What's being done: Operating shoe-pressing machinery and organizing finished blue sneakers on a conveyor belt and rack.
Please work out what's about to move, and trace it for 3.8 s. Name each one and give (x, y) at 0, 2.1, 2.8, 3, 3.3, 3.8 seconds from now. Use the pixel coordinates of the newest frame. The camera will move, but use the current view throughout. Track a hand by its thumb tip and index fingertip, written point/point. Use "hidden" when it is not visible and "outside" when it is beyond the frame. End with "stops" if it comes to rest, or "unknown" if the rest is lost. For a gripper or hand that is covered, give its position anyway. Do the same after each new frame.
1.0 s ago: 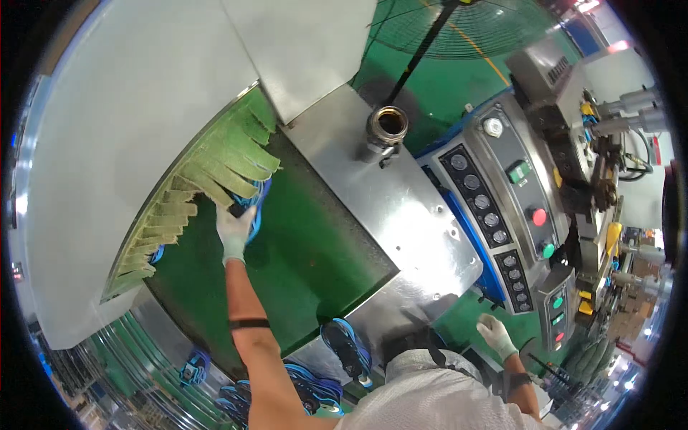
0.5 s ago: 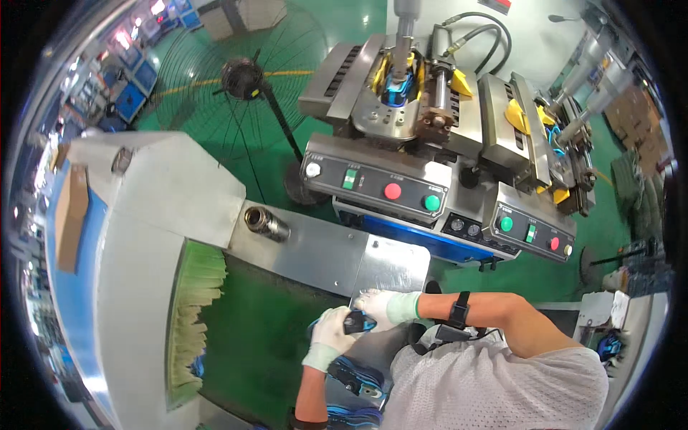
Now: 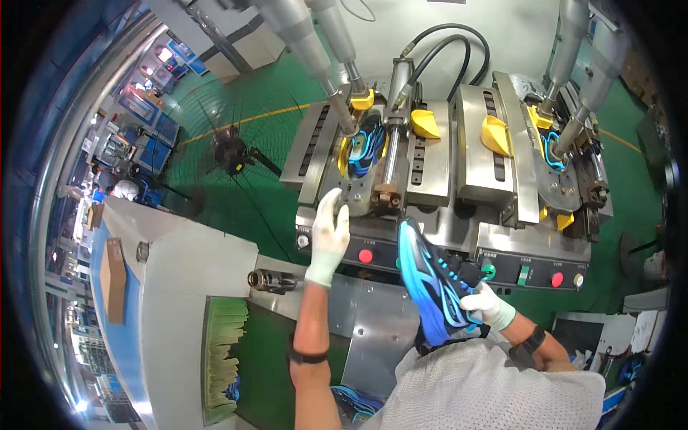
black and blue sneaker: (435, 285) (379, 133) (346, 139) stops
black and blue sneaker: (365, 148) (354, 373) (364, 383) stops
black and blue sneaker: (232, 389) (232, 389) (232, 389) (232, 389) (234, 386) (258, 389)
left hand: (344, 212)/(337, 194) (375, 377)/(358, 387) (298, 391)/(290, 393) (266, 397)/(260, 401) (230, 385)/(222, 389) (263, 384)/(260, 384)
right hand: (457, 304)/(451, 296) (364, 121)/(367, 129) (414, 262)/(401, 233) (450, 297)/(442, 271) (502, 315)/(508, 292) (415, 348)/(417, 325)

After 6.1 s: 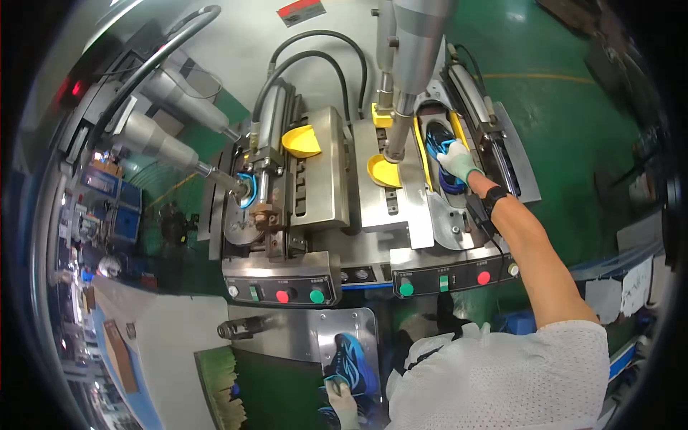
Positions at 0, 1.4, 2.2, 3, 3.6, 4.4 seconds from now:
black and blue sneaker: hidden (342, 389) (484, 362) (625, 338) (624, 344) (624, 344)
black and blue sneaker: (353, 365) (452, 157) (452, 157) hidden hidden hidden
black and blue sneaker: (444, 156) (348, 362) (507, 379) (617, 385) (610, 392) (610, 392)
left hand: (344, 385)/(333, 379) (363, 394)/(345, 397) (470, 382)/(460, 380) (614, 342)/(627, 315) (433, 360)/(436, 352) (422, 356)/(423, 355)
right hand: (436, 158)/(448, 150) (355, 370)/(354, 354) (510, 391)/(510, 390) unknown

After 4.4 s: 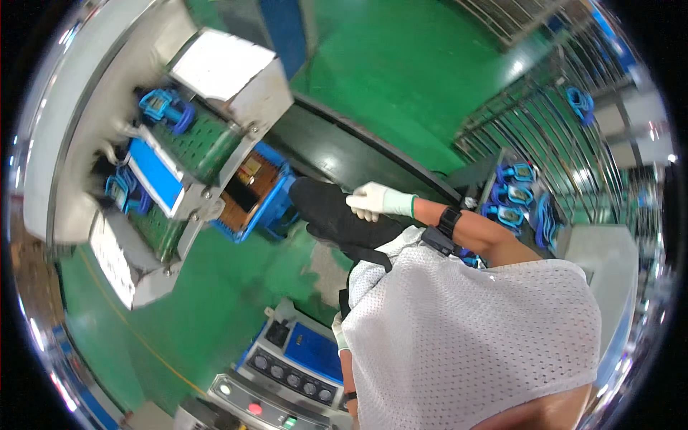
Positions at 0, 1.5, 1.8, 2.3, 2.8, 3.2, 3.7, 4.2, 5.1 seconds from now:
left hand: (348, 315)/(347, 310) (387, 64)/(381, 66) (377, 49)/(370, 55) (385, 19)/(380, 25) outside outside outside outside outside
right hand: (347, 204)/(357, 215) (436, 104)/(434, 109) (464, 100)/(463, 105) (446, 61)/(443, 66) (457, 22)/(458, 23) (446, 8)/(446, 9) outside outside outside

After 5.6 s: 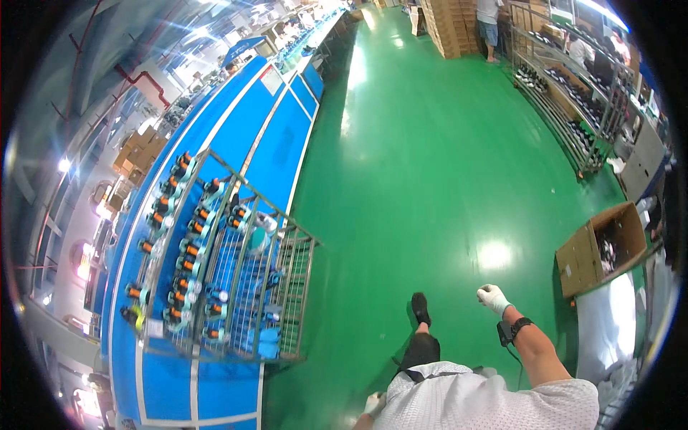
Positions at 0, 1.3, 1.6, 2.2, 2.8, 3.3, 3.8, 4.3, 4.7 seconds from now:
left hand: (387, 393)/(383, 394) (377, 155)/(375, 163) (363, 102)/(365, 105) (355, 89)/(356, 94) (331, 70)/(331, 74) (324, 69)/(325, 73) (305, 71)/(305, 73) (288, 57)/(285, 59) (293, 59)/(289, 60)
right hand: (480, 290)/(479, 294) (430, 118)/(432, 122) (429, 114)/(430, 114) (401, 72)/(402, 74) (375, 65)/(376, 65) (357, 61)/(358, 61) (326, 58)/(327, 59) (292, 53)/(289, 52) (291, 56)/(286, 58)

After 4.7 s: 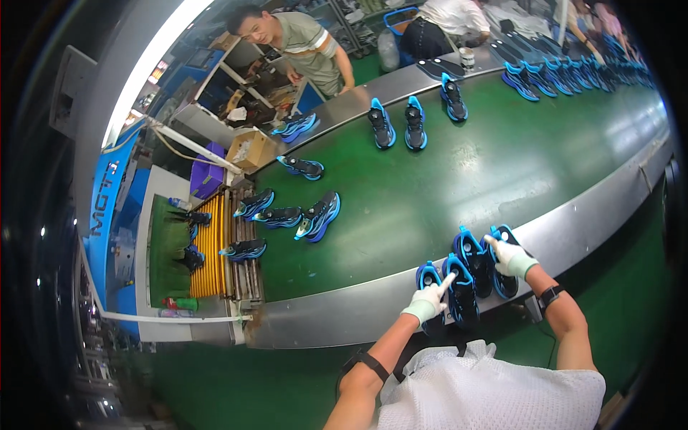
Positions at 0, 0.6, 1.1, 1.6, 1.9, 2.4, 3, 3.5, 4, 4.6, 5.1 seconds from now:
pair of black and blue sneakers: (447, 296) (442, 295) (428, 294) (354, 319) (353, 309) (355, 318) (356, 316) (355, 315) (356, 316) (349, 318) (348, 324)
pair of black and blue sneakers: (488, 261) (486, 263) (487, 262) (436, 288) (398, 287) (412, 296) (409, 293) (406, 295) (406, 295) (399, 295) (390, 294)
left hand: (444, 305)/(453, 273) (435, 302)/(444, 285) (417, 300)/(421, 291) (345, 323)/(348, 313) (343, 314)/(346, 302) (348, 321)/(352, 307) (350, 319)/(356, 306) (346, 318)/(354, 308) (345, 317)/(354, 307) (347, 317)/(351, 310) (345, 331)/(345, 323)
right hand: (498, 266)/(487, 238) (493, 268)/(480, 256) (492, 267)/(484, 258) (436, 295)/(436, 291) (392, 295)/(392, 289) (415, 304)/(409, 293) (406, 301)/(403, 288) (396, 303)/(399, 292) (395, 301)/(404, 291) (388, 300)/(395, 295) (386, 301)/(390, 293)

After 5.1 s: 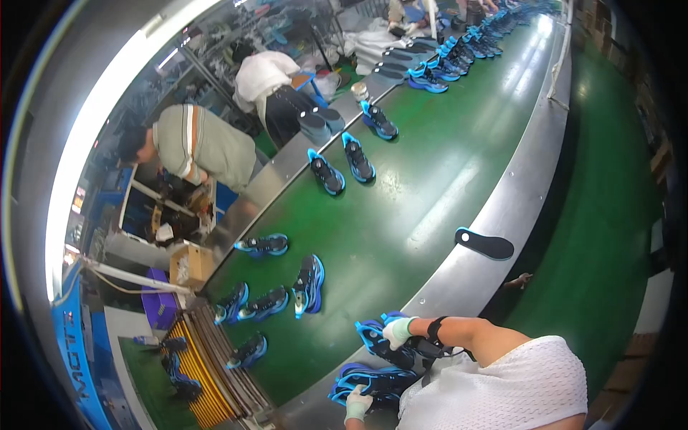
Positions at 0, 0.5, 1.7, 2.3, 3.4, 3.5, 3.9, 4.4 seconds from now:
pair of black and blue sneakers: (371, 386) (385, 403) outside outside outside outside outside outside
pair of black and blue sneakers: (393, 340) (403, 326) (364, 372) (340, 395) (323, 399) (320, 408) outside outside
left hand: (372, 393)/(367, 386) (390, 415)/(382, 408) outside outside outside outside outside outside
right hand: (395, 348)/(394, 339) (400, 329)/(399, 319) (363, 374)/(359, 365) (336, 400)/(338, 391) (328, 404)/(329, 396) (327, 414)/(327, 407) outside outside

